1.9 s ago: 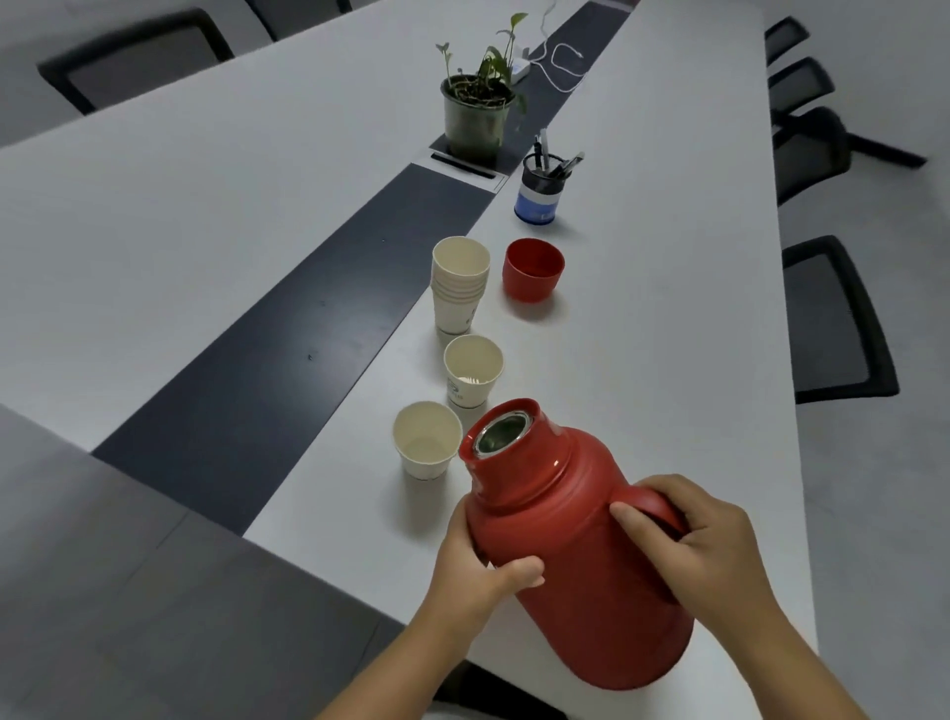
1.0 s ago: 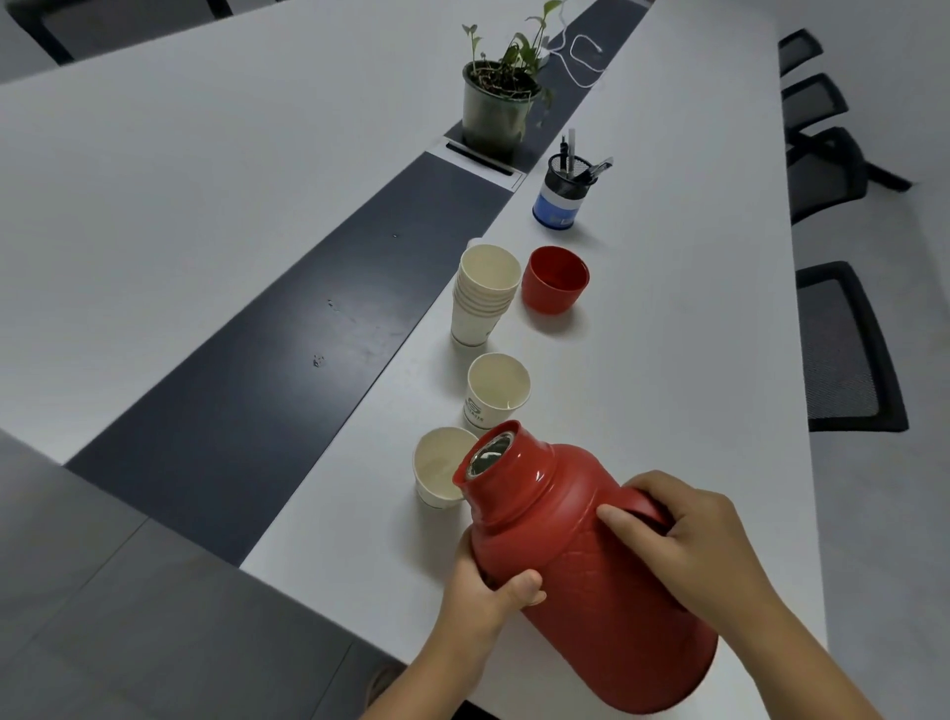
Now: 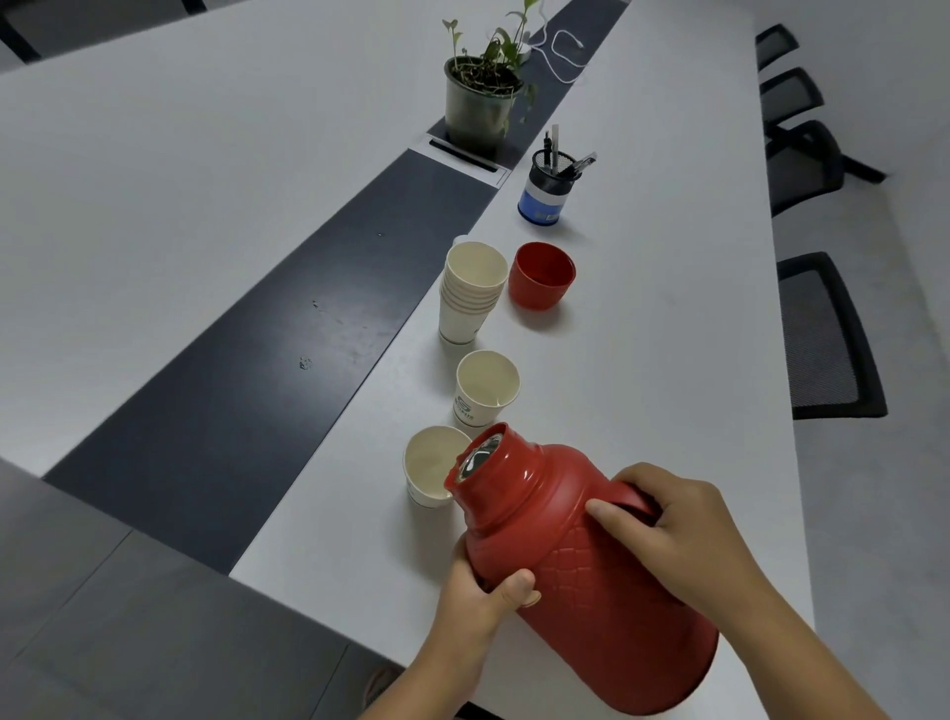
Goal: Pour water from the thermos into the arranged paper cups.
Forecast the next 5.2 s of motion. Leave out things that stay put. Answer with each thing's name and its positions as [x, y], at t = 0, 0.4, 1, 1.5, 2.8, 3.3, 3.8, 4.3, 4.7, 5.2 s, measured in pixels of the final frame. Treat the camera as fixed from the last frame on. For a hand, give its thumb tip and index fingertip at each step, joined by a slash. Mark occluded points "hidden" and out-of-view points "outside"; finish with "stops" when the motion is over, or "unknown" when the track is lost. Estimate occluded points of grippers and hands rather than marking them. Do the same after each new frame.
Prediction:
red thermos: [583, 569] [586, 576] [583, 583] [582, 582] [636, 482] [667, 366] [652, 306] stops
left hand: [551, 605]/[516, 524] [557, 613]/[521, 529] [551, 621]/[518, 537] [548, 623]/[515, 538] [655, 551]/[620, 419] [688, 402]/[671, 309] [681, 330]/[656, 259] [635, 292]/[619, 237] [461, 296]/[415, 246] [480, 307]/[473, 253]
right hand: [580, 506]/[603, 513] [581, 509]/[604, 517] [579, 511]/[597, 517] [576, 510]/[599, 521] [704, 509]/[716, 522] [715, 383]/[732, 389] [692, 323]/[695, 328] [703, 324]/[714, 309] [585, 320]/[579, 322] [513, 309]/[502, 291]

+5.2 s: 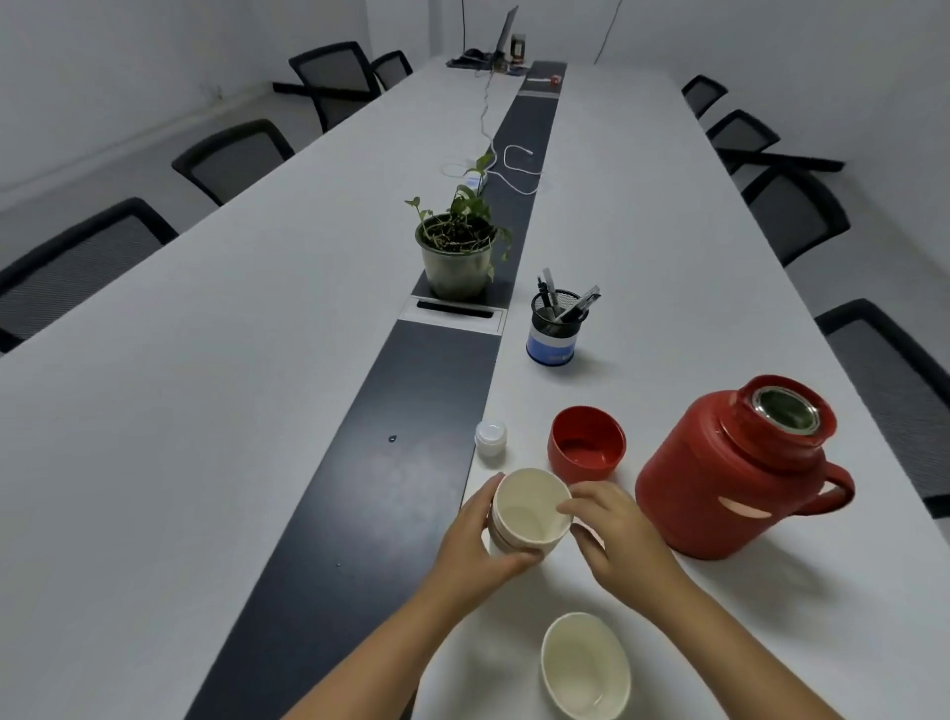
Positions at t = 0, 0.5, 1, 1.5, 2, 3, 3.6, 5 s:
red thermos: [730, 471] [730, 471] [730, 471] [730, 471] [730, 471] [730, 472] [793, 519] outside
white paper cup: [530, 511] [543, 487] [719, 566] [705, 693] [695, 689] [667, 672] stops
left hand: [541, 551]/[510, 474] [535, 556]/[517, 483] [518, 564]/[465, 491] outside outside [792, 517]/[741, 428] [850, 592]/[810, 465] outside
right hand: [581, 541]/[561, 520] [555, 516]/[569, 503] [709, 615]/[777, 588] outside/[743, 662] outside/[722, 660] [806, 496]/[803, 464] [883, 543]/[941, 556] outside

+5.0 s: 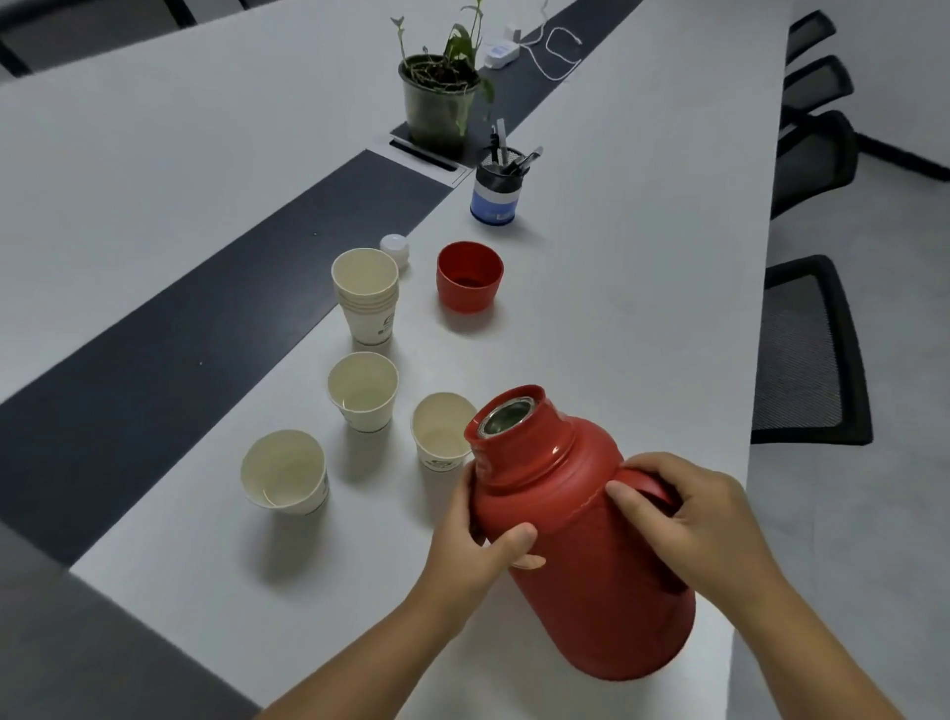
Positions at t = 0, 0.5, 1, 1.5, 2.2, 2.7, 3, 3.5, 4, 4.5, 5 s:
red thermos: [583, 534] [580, 525] [583, 523] [583, 523] [581, 520] [580, 520] [582, 521] [584, 522] [572, 514] [565, 487] [613, 394]
left hand: [542, 538]/[508, 452] [527, 524]/[501, 462] [527, 519]/[501, 463] [530, 519]/[506, 465] [524, 514]/[504, 460] [523, 520]/[502, 461] [524, 514]/[501, 460] [519, 517]/[503, 466] [530, 517]/[494, 450] [566, 537]/[513, 408] [635, 420]/[620, 312]
right hand: [601, 494]/[607, 487] [576, 467]/[577, 464] [567, 453]/[569, 448] [562, 450]/[565, 449] [562, 446]/[565, 444] [559, 444]/[562, 442] [560, 442]/[562, 442] [560, 442]/[562, 442] [563, 449]/[571, 450] [627, 495]/[640, 482] [671, 425]/[683, 412]

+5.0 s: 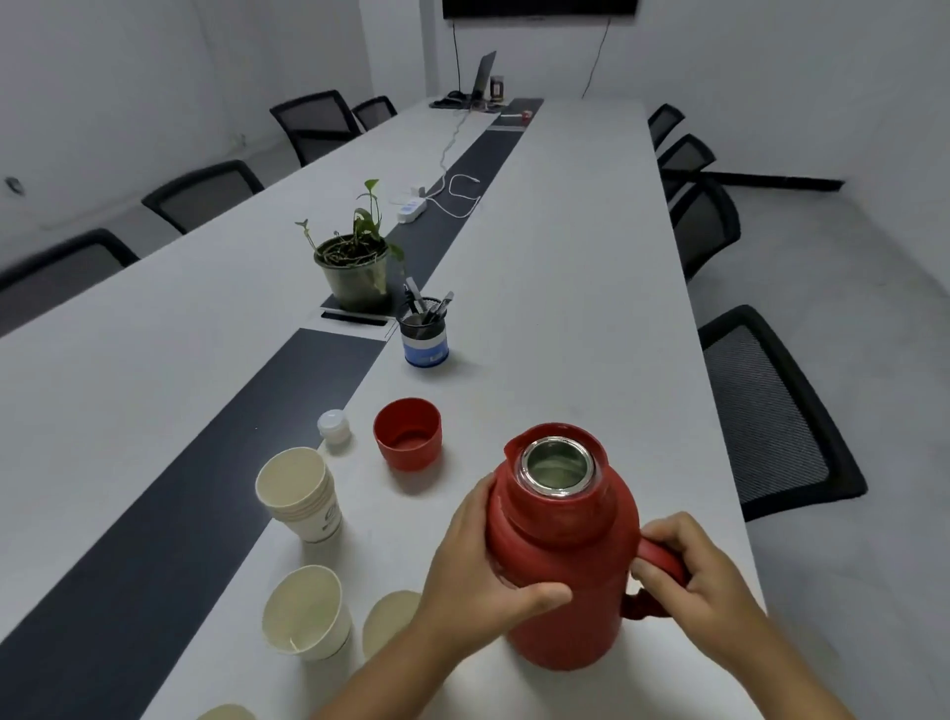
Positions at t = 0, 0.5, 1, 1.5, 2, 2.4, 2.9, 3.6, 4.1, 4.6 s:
red thermos: [563, 549] [535, 452] stops
white paper cup: hidden hidden hidden hidden [242, 463] [226, 436] [120, 622] outside outside outside
left hand: [575, 601]/[528, 478] [540, 480]/[510, 400] [397, 471]/[384, 430] [262, 540]/[248, 495] [305, 510]/[304, 450] [286, 504]/[291, 451] [276, 528]/[263, 471] outside outside outside
right hand: [632, 571]/[635, 559] [582, 471]/[587, 458] [577, 484]/[578, 467] [317, 496]/[319, 461] [325, 501]/[320, 498] [310, 470]/[314, 464] [233, 695]/[321, 690] outside outside outside

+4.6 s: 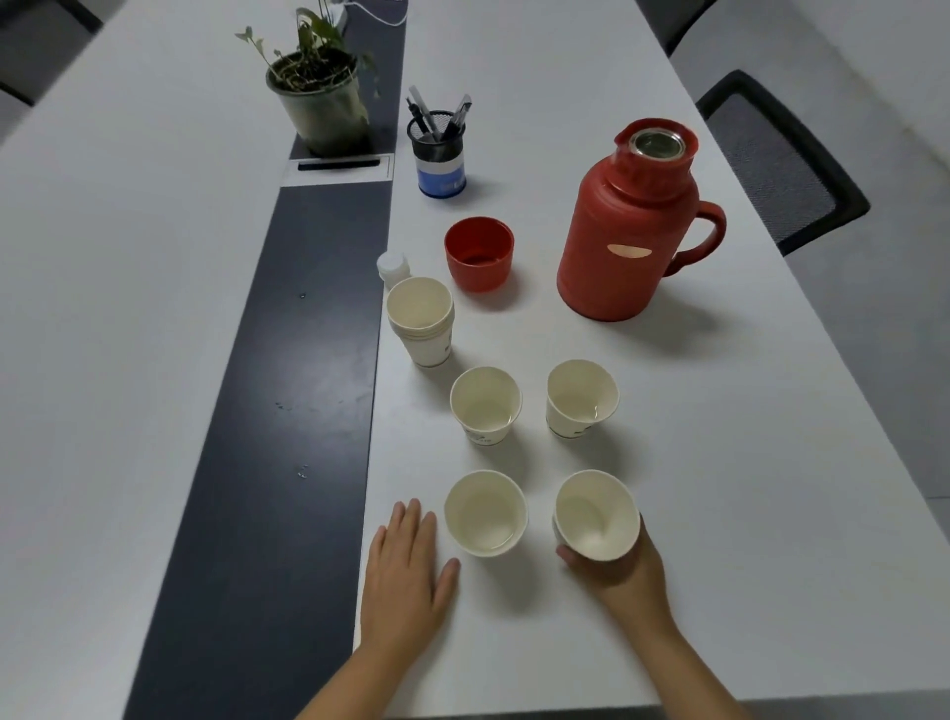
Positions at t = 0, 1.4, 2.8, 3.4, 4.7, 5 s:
red thermos: [629, 226] [651, 244] [858, 529] [843, 525] [819, 521] [818, 520]
left hand: [447, 548]/[428, 561] [669, 270]/[633, 200] [871, 582]/[733, 511] [799, 560]/[713, 509] [793, 572]/[691, 505] [797, 572]/[691, 504]
right hand: [554, 559]/[592, 507] [706, 255]/[747, 245] [853, 497]/[912, 500] [812, 487]/[854, 490] [772, 476]/[789, 473] [771, 474]/[780, 465]

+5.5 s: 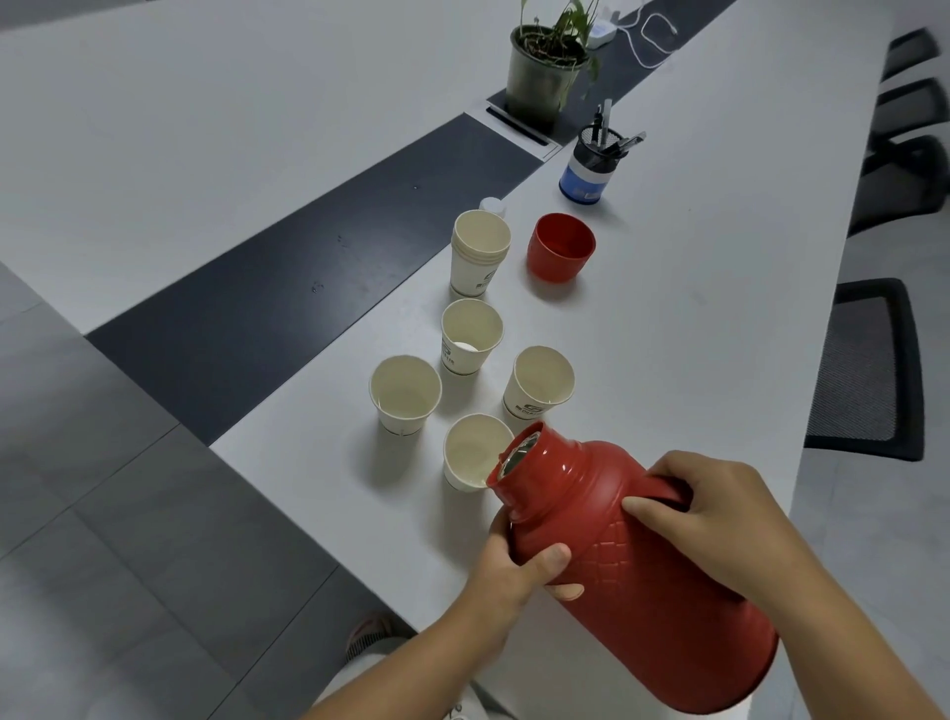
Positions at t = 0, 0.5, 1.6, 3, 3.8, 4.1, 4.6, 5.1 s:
red thermos: [632, 567] [629, 572] [622, 567] [678, 425] [691, 322] stops
left hand: [574, 568]/[553, 502] [589, 587]/[555, 505] [577, 578]/[550, 502] [712, 465]/[687, 338] [726, 338]/[716, 256] [668, 308]/[652, 240] [478, 268]/[458, 225] [484, 267]/[488, 229]
right hand: [620, 495]/[632, 494] [616, 498]/[633, 502] [604, 488]/[622, 490] [731, 468]/[749, 461] [730, 352]/[748, 343] [740, 353]/[760, 336] [512, 272]/[518, 243] [503, 255]/[498, 257]

